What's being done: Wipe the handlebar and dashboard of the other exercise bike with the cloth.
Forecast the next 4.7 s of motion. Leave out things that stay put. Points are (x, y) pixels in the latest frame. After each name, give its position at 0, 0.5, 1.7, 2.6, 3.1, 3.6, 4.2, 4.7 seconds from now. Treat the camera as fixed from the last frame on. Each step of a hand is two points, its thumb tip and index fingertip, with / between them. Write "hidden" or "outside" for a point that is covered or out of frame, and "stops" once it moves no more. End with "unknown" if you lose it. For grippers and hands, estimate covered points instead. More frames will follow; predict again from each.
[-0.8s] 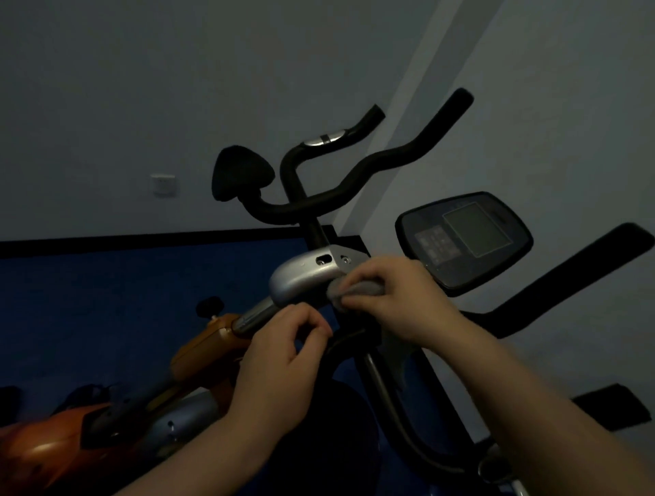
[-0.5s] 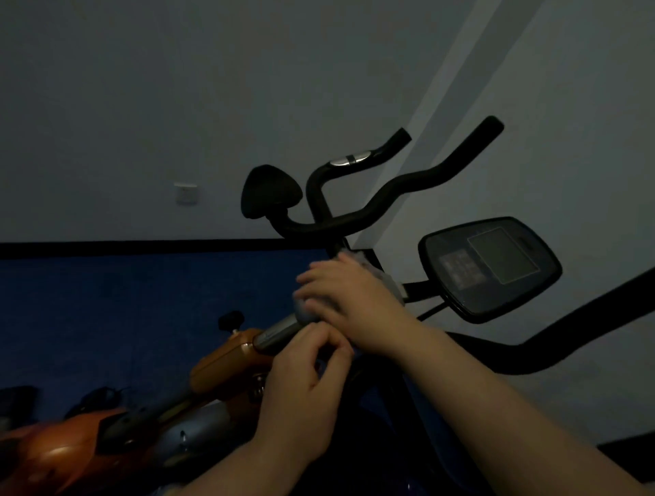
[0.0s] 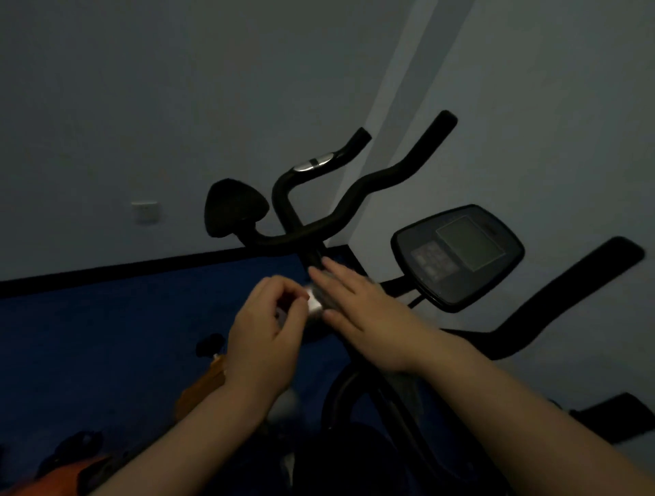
grey cleaning cloth: (340, 307) (352, 337) (452, 248) (480, 268) (481, 272) (435, 257) (422, 277) (522, 432)
left hand: (304, 299)/(309, 303) (324, 270)/(334, 273) (377, 259)/(379, 263) (377, 269)/(378, 276) (377, 268)/(378, 277) (366, 266)/(371, 272) (364, 264)/(371, 269) (480, 381)/(493, 383)
right hand: (322, 311)/(313, 266) (347, 273)/(355, 273) (439, 215)/(447, 212) (450, 255)/(484, 228) (446, 264)/(481, 236) (396, 268)/(415, 229) (425, 271)/(431, 250) (509, 444)/(527, 376)

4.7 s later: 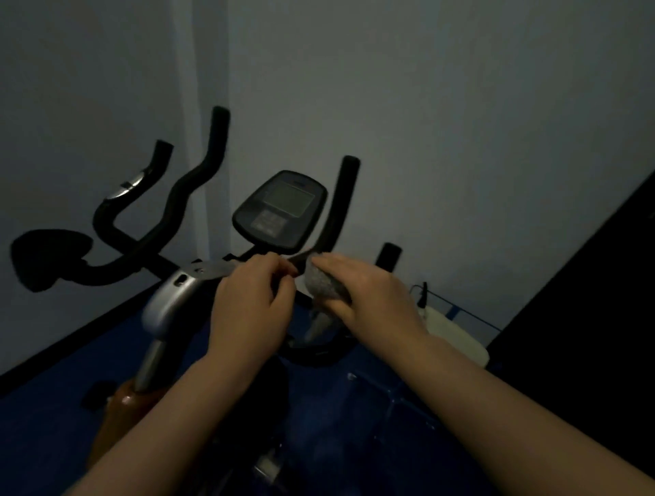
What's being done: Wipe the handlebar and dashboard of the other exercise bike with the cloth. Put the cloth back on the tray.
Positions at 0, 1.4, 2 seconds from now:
grey cleaning cloth: (322, 289) (488, 414) (468, 342)
left hand: (288, 274)/(296, 271) (449, 385)/(442, 379) (443, 337)/(440, 337)
right hand: (319, 300)/(312, 257) (481, 404)/(483, 394) (465, 339)/(465, 335)

